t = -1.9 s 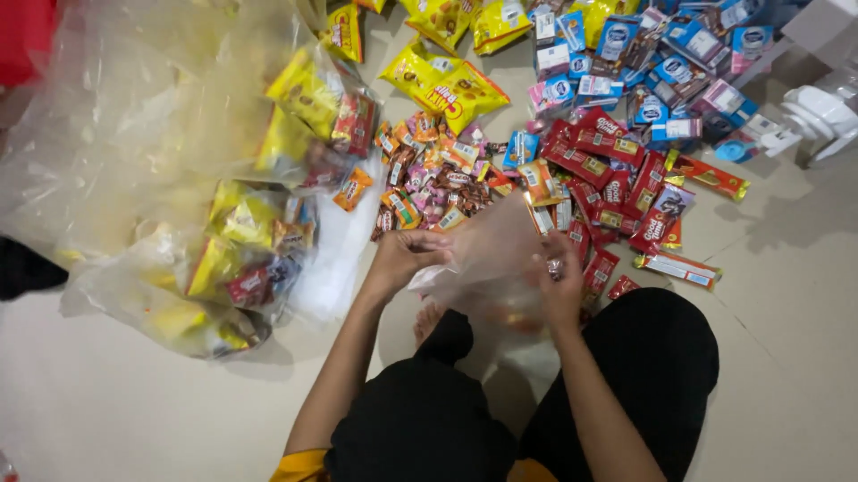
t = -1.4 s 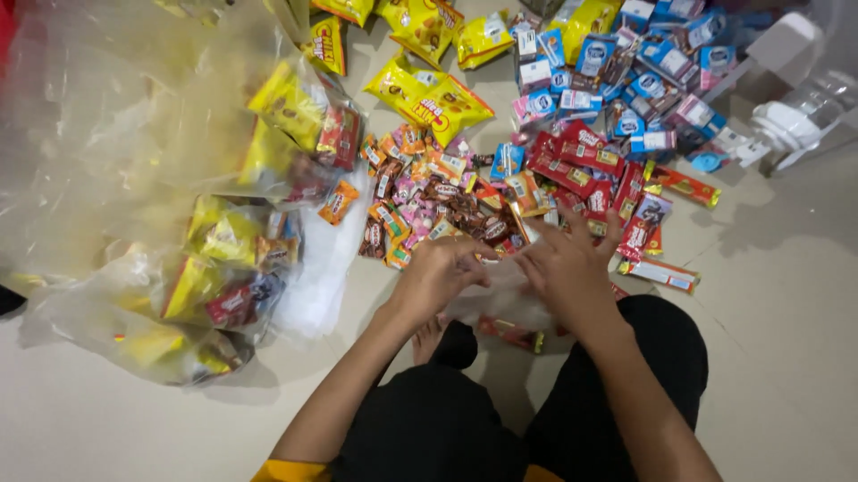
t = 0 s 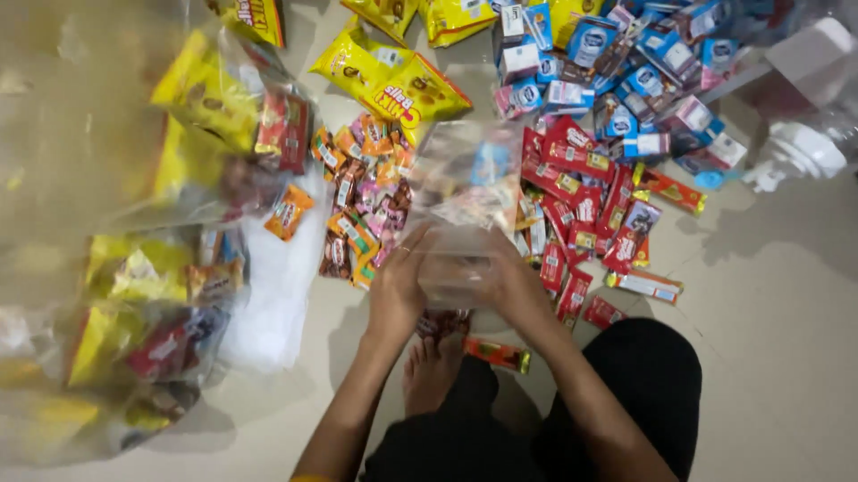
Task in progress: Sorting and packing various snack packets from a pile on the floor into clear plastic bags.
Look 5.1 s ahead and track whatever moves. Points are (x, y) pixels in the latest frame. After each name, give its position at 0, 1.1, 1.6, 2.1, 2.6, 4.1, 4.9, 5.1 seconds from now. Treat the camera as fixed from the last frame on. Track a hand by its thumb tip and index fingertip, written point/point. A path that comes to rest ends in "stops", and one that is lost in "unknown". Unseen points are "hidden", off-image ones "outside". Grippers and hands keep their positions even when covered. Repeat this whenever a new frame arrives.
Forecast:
clear plastic bag: (464, 208) (485, 175) (450, 228) (472, 179) (522, 148) (492, 144) (502, 188) (501, 194)
small blue milk carton: hidden (551, 201) (466, 275) hidden hidden hidden hidden hidden
red cookie packet: hidden hidden hidden hidden hidden hidden (593, 159) (706, 141)
left hand: (411, 268)/(438, 235) (430, 262)/(461, 201) (452, 306)/(439, 238) (445, 182)/(475, 133) (454, 171)/(479, 115) (422, 169)/(451, 87) (431, 202)/(463, 169) (432, 218)/(458, 139)
right hand: (472, 287)/(472, 252) (532, 214)/(564, 175) (479, 285)/(472, 254) (490, 214)/(487, 124) (632, 92)/(629, 70) (587, 97)/(611, 68) (572, 162)/(574, 154) (746, 162)/(792, 172)

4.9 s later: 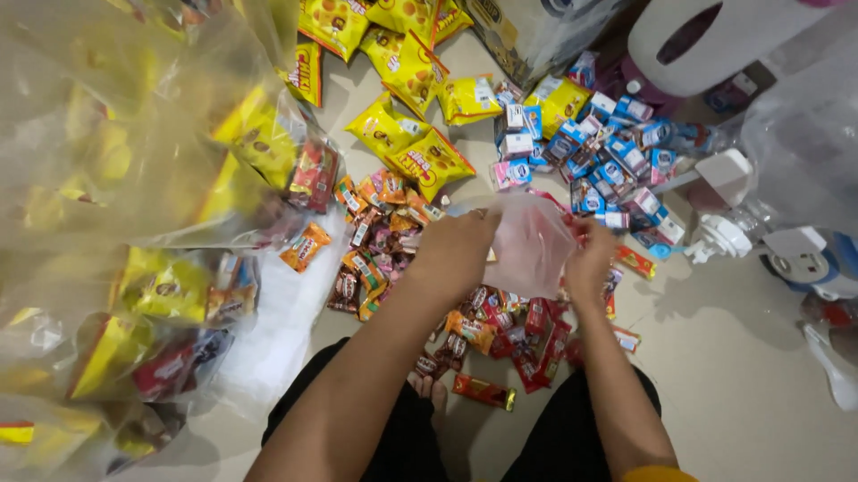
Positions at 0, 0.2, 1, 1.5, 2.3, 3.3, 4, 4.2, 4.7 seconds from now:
clear plastic bag: (523, 244) (521, 248) (523, 250) (529, 253) (526, 256) (486, 241) (404, 197) (405, 204) (514, 259)
red cookie packet: (579, 230) (668, 226) hidden hidden hidden hidden hidden hidden hidden
left hand: (467, 249)/(493, 226) (465, 261)/(490, 204) (473, 247)/(497, 220) (470, 253)/(497, 227) (474, 258)/(498, 219) (454, 233)/(474, 160) (397, 216)/(343, 106) (394, 216)/(346, 115) (498, 264)/(498, 175)
right hand: (563, 231)/(565, 225) (694, 243)/(723, 253) (629, 263)/(631, 240) (524, 267)/(540, 257) (547, 274)/(581, 242) (476, 330)/(469, 316) (471, 255)/(454, 238) (466, 258)/(468, 245) (563, 245)/(565, 251)

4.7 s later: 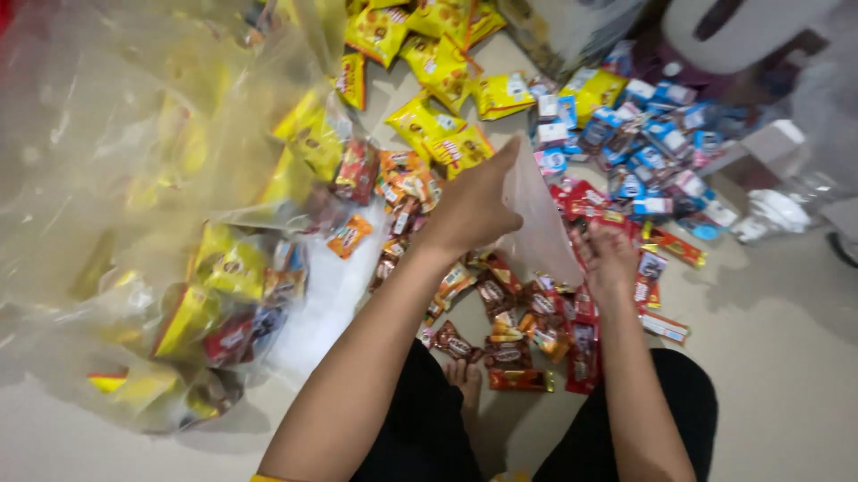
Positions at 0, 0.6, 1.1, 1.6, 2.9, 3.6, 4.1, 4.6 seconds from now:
clear plastic bag: (536, 221) (560, 243) (548, 242) (544, 243) (572, 278) (547, 253) (539, 259) (539, 274)
small dark candy packet: hidden (591, 216) (550, 251) hidden hidden hidden hidden hidden
left hand: (520, 225)/(520, 143) (534, 255)/(568, 183) (521, 246)/(557, 172) (525, 240)/(560, 166) (543, 271)/(593, 230) (504, 244)/(539, 211) (504, 233)/(533, 209) (444, 173)/(437, 142)
right hand: (596, 226)/(598, 233) (604, 220)/(611, 210) (610, 232)/(595, 199) (620, 220)/(620, 204) (531, 305)/(535, 285) (605, 249)/(584, 228) (581, 280)/(558, 254) (589, 296)/(587, 232)

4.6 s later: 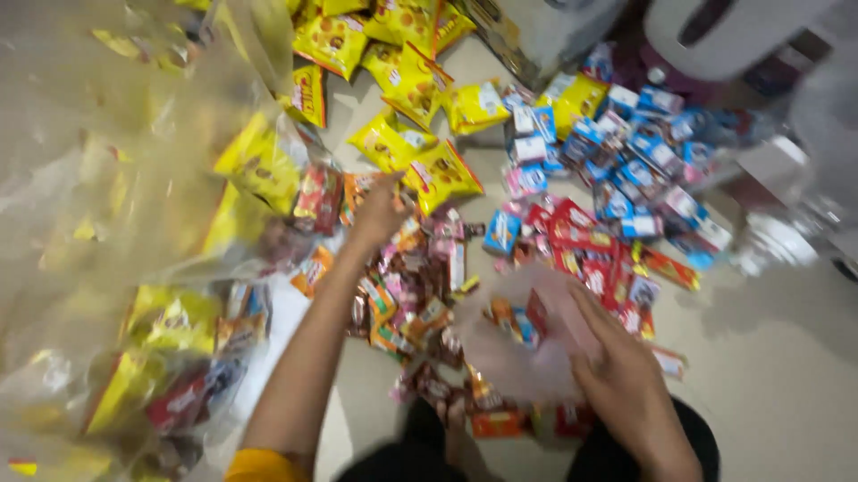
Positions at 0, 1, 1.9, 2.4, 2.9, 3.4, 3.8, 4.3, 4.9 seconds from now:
clear plastic bag: (523, 332) (548, 356) (529, 322) (555, 329) (551, 325) (568, 314) (470, 308) (246, 303) (203, 317)
yellow Chiki Balls bag: (441, 175) (462, 205) (592, 270) (577, 300) (559, 319) (559, 340) (462, 332) (265, 318) (220, 327)
left hand: (415, 208)/(405, 172) (458, 215)/(442, 192) (578, 305)/(549, 260) (566, 335)/(561, 299) (505, 315)/(495, 301) (537, 357)/(531, 352) (444, 299)/(456, 301) (160, 292)/(183, 279) (313, 377)/(308, 359)
right hand: (580, 359)/(574, 284) (605, 359)/(607, 315) (589, 321)/(605, 279) (619, 342)/(627, 300) (659, 360)/(659, 295) (634, 330)/(657, 284) (675, 373)/(697, 354) (663, 376)/(685, 366) (659, 378)/(677, 365)

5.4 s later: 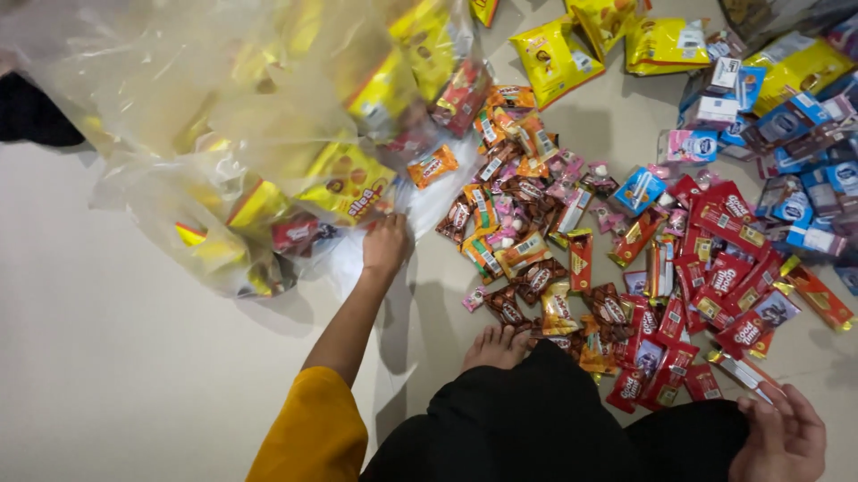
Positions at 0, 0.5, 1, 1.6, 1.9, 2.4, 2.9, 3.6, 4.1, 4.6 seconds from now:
clear plastic bag: (409, 214) (404, 191) (634, 275) hidden hidden hidden outside outside outside (782, 10)
small blue and brown milk carton: hidden hidden hidden hidden hidden hidden hidden hidden (812, 112) (716, 125)
left hand: (398, 226)/(399, 223) (344, 207)/(344, 219) (429, 227)/(435, 244) outside/(691, 393) outside (754, 413)/(707, 380) outside (614, 76)/(704, 18) (628, 84)/(717, 28) (684, 123)/(716, 61)
right hand: (761, 392)/(790, 390) (772, 401)/(798, 394) (699, 366)/(702, 336) (853, 413)/outside (849, 444)/outside outside (831, 294)/outside (796, 81)/(826, 56) (793, 115)/(832, 109) (710, 149)/(744, 102)

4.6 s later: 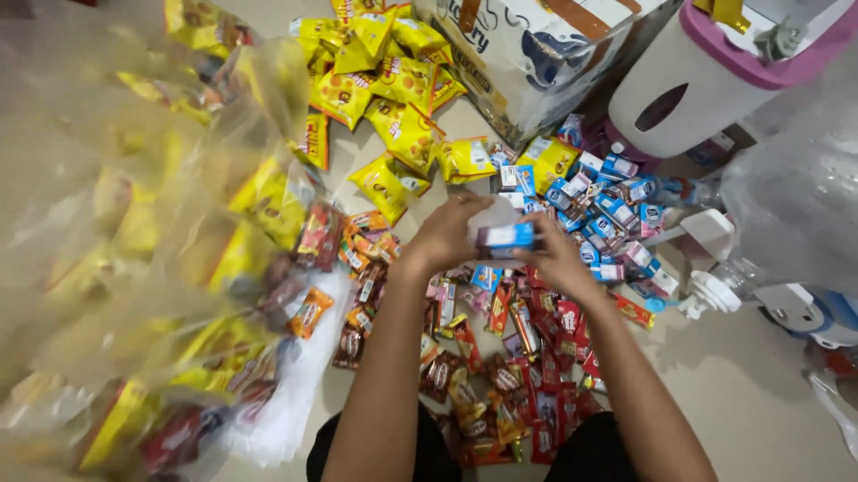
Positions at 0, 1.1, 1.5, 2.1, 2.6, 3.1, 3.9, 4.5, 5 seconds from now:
clear plastic bag: (493, 228) (477, 237) (485, 233) (475, 233) (475, 232) (477, 233) (474, 234) (475, 226) (469, 220)
small blue and brown milk carton: (508, 238) (514, 236) (514, 237) (503, 238) (506, 237) (503, 235) (498, 229) (494, 224) (491, 218)
red and purple Good Time packet: hidden (566, 317) (565, 296) (569, 193) hidden hidden hidden hidden hidden
small pink candy packet: hidden (475, 301) (475, 301) (475, 301) (475, 301) (475, 301) (490, 228) hidden hidden
small brown snack packet: hidden (443, 312) (443, 312) (443, 312) (443, 312) (443, 312) (443, 312) (477, 292) (512, 272)
left hand: (485, 251)/(489, 203) (429, 253)/(445, 235) (437, 236)/(438, 231) (435, 238)/(437, 230) (440, 250)/(441, 230) (438, 246)/(441, 236) (442, 245)/(443, 231) (434, 231)/(439, 220) (426, 241)/(433, 208)
right hand: (511, 255)/(517, 220) (538, 344)/(552, 318) (573, 295)/(581, 291) (606, 219)/(612, 209) (540, 242)/(536, 237) (482, 319)/(476, 300) (494, 230)/(512, 211) (462, 288)/(458, 273) (513, 255)/(512, 261)

